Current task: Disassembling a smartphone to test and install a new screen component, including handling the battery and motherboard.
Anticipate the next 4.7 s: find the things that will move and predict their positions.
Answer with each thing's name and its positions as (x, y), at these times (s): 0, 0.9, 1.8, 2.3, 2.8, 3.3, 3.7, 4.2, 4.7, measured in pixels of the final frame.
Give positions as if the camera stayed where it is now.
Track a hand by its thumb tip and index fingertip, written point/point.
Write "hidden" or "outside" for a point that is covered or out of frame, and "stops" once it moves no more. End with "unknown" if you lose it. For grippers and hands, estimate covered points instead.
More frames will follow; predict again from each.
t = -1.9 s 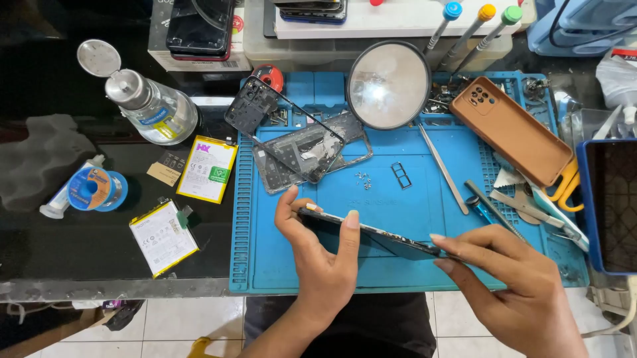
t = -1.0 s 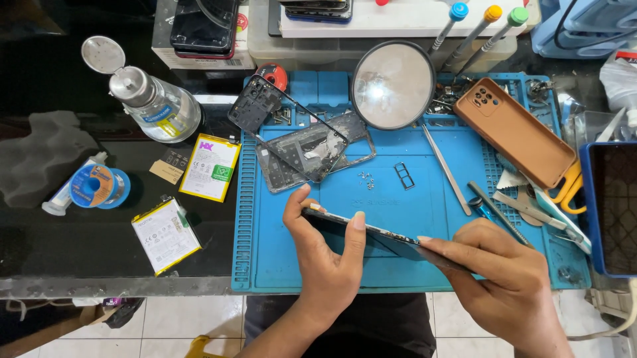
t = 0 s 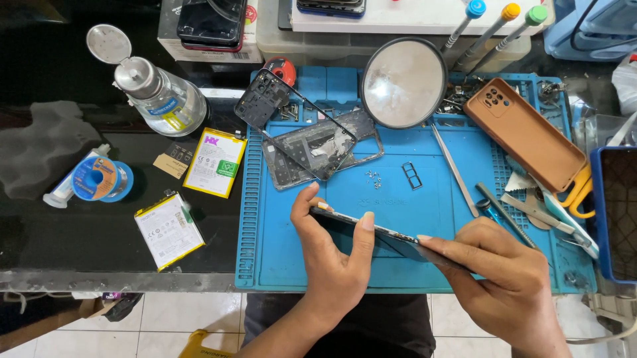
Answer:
smartphone body frame: (380, 234) (379, 233) (378, 233) (378, 232) (378, 232) (377, 232) (371, 228) (384, 217) (365, 245)
phone screen with copper backing: (381, 244) (381, 243) (380, 242) (380, 242) (380, 243) (379, 243) (371, 237) (380, 222) (362, 247)
black patterned prying card: (443, 261) (439, 259) (435, 258) (432, 257) (432, 257) (429, 256) (428, 251) (453, 242) (437, 261)
left hand: (365, 220)/(318, 190) (365, 221)/(318, 190) (365, 221)/(317, 188) (365, 220)/(319, 188) (366, 220)/(320, 188) (366, 219)/(323, 190) (348, 220)/(326, 186) (344, 213)/(312, 179) (321, 216)/(335, 172)
right hand: (428, 258)/(427, 236) (425, 255)/(422, 235) (421, 253)/(418, 235) (420, 252)/(419, 234) (416, 252)/(415, 232) (412, 251)/(412, 231) (412, 250)/(411, 232) (435, 250)/(441, 245) (421, 274)/(421, 260)

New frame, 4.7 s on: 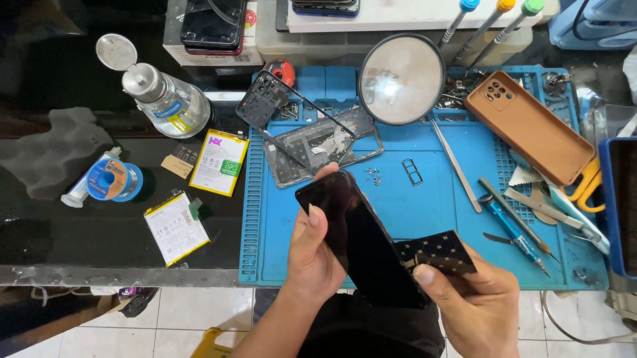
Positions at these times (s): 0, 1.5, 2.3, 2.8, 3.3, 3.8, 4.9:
smartphone body frame: (362, 239) (346, 262) (357, 260) (356, 259) (355, 260) (353, 254) (347, 250)
phone screen with copper backing: (359, 241) (343, 263) (355, 260) (354, 259) (354, 260) (351, 254) (346, 251)
black patterned prying card: (436, 256) (402, 281) (419, 272) (418, 269) (417, 270) (415, 260) (402, 255)
metal tweezers: (456, 166) (462, 162) (151, 6) (180, 28) (187, 33) (256, 44) (441, 240)
left hand: (317, 211)/(333, 168) (292, 216)/(333, 188) (319, 213)/(351, 188) (318, 211)/(351, 188) (319, 212)/(349, 189) (311, 207)/(343, 184) (302, 210)/(328, 184)
right hand: (420, 269)/(421, 255) (469, 176)/(466, 149) (153, 14)/(148, 2) (172, 26)/(182, 14) (178, 31)/(190, 22) (241, 38)/(263, 25) (424, 236)/(448, 241)

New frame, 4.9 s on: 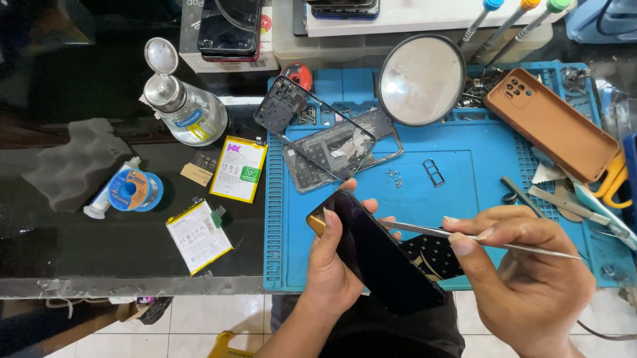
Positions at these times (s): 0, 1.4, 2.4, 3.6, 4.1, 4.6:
smartphone body frame: (376, 252) (379, 251) (387, 266) (387, 264) (403, 237) (394, 241)
phone screen with copper backing: (375, 253) (377, 252) (385, 268) (385, 266) (403, 242) (393, 246)
black patterned prying card: (434, 256) (431, 253) (457, 269) (442, 263) (467, 273) (456, 283)
metal tweezers: (478, 240) (492, 270) (487, 227) stops
left hand: (331, 213)/(352, 186) (333, 214)/(352, 185) (331, 233)/(346, 190) (320, 216)/(363, 203) (333, 215)/(374, 198) (347, 209)/(373, 198)
right hand: (459, 236)/(486, 241) (462, 256)/(489, 270) (449, 312)/(429, 247) (415, 262)/(424, 244) (433, 258)/(441, 244) (421, 257)/(436, 248)

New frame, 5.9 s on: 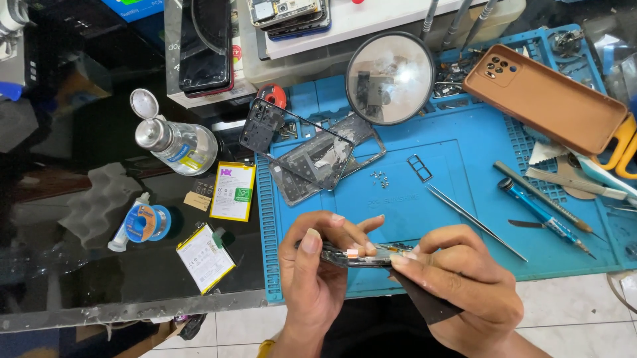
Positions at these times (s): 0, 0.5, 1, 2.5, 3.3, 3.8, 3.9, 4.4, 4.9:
smartphone body frame: (358, 259) (358, 259) (355, 263) (352, 262) (370, 237) (331, 222) (332, 224) (337, 235) (331, 266)
phone screen with copper backing: (358, 265) (358, 265) (355, 268) (352, 267) (370, 243) (330, 227) (331, 231) (340, 232) (345, 246)
black patterned prying card: (426, 298) (424, 300) (418, 305) (399, 300) (481, 271) (446, 244) (421, 248) stops
left hand: (314, 234)/(343, 225) (316, 232)/(345, 223) (319, 236)/(344, 221) (318, 235)/(343, 212) (280, 219)/(318, 197) (234, 215)/(252, 190) (233, 216)/(257, 197) (281, 262)/(300, 207) (344, 305)/(321, 202)
right hand: (393, 268)/(400, 258) (380, 271)/(395, 256) (371, 276)/(389, 255) (366, 269)/(382, 259) (462, 258)/(466, 247) (439, 230)/(459, 169) (436, 227)/(466, 169) (390, 297)/(406, 212) (406, 317)/(407, 220)

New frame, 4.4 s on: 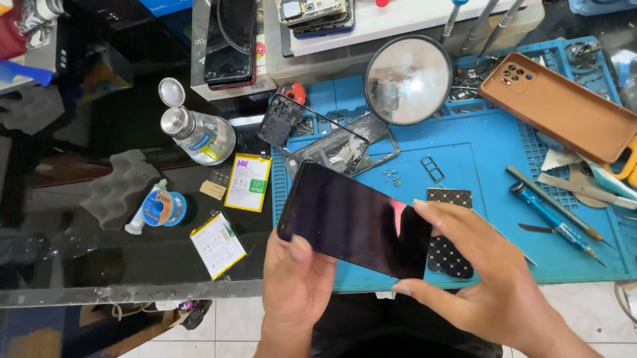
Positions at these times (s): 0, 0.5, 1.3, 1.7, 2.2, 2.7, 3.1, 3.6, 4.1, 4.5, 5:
smartphone body frame: (354, 223) (349, 250) (363, 243) (367, 241) (368, 245) (373, 245) (380, 249) (380, 256) (379, 257) (380, 263) (371, 268)
phone screen with copper backing: (356, 221) (361, 235) (381, 222) (392, 217) (397, 209) (401, 202) (411, 206) (417, 205) (420, 204) (422, 209) (429, 209)
left hand: (302, 243)/(318, 195) (362, 285)/(341, 190) (375, 270)/(317, 186) (381, 265)/(324, 183) (380, 268)/(325, 184) (387, 272)/(320, 188) (403, 279)/(332, 188) (392, 288)/(338, 189) (392, 287)/(353, 189) (389, 295)/(342, 194) (370, 298)/(357, 204)
right hand: (401, 289)/(421, 206) (416, 308)/(421, 215) (448, 277)/(417, 235) (462, 260)/(432, 232) (472, 249)/(435, 235) (478, 240)/(435, 225) (450, 253)/(445, 219) (458, 252)/(458, 217) (462, 253)/(460, 219) (463, 253)/(464, 220) (470, 254)/(472, 222)

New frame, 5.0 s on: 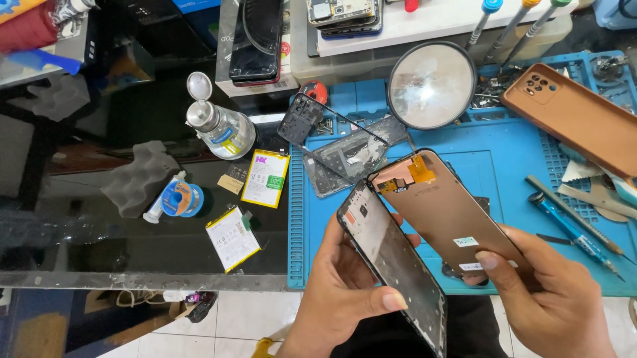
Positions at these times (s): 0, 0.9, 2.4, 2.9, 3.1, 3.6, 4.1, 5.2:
smartphone body frame: (393, 266) (389, 273) (395, 282) (393, 281) (391, 281) stops
phone screen with copper backing: (446, 214) (449, 215) (461, 226) (461, 225) (461, 223) (459, 223) (458, 229) (456, 237)
left hand: (396, 294)/(378, 204) (385, 307)/(377, 215) (402, 333)/(374, 209) (399, 335)/(371, 214) (399, 331)/(371, 212) (396, 332)/(369, 210) (395, 337)/(367, 210) (396, 331)/(365, 211)
right hand: (487, 261)/(490, 229) (489, 259)/(491, 225) (502, 263)/(509, 234) (504, 259)/(506, 232) (504, 260)/(505, 233) (503, 260)/(503, 235) (506, 267)/(504, 240) (502, 268)/(498, 246)

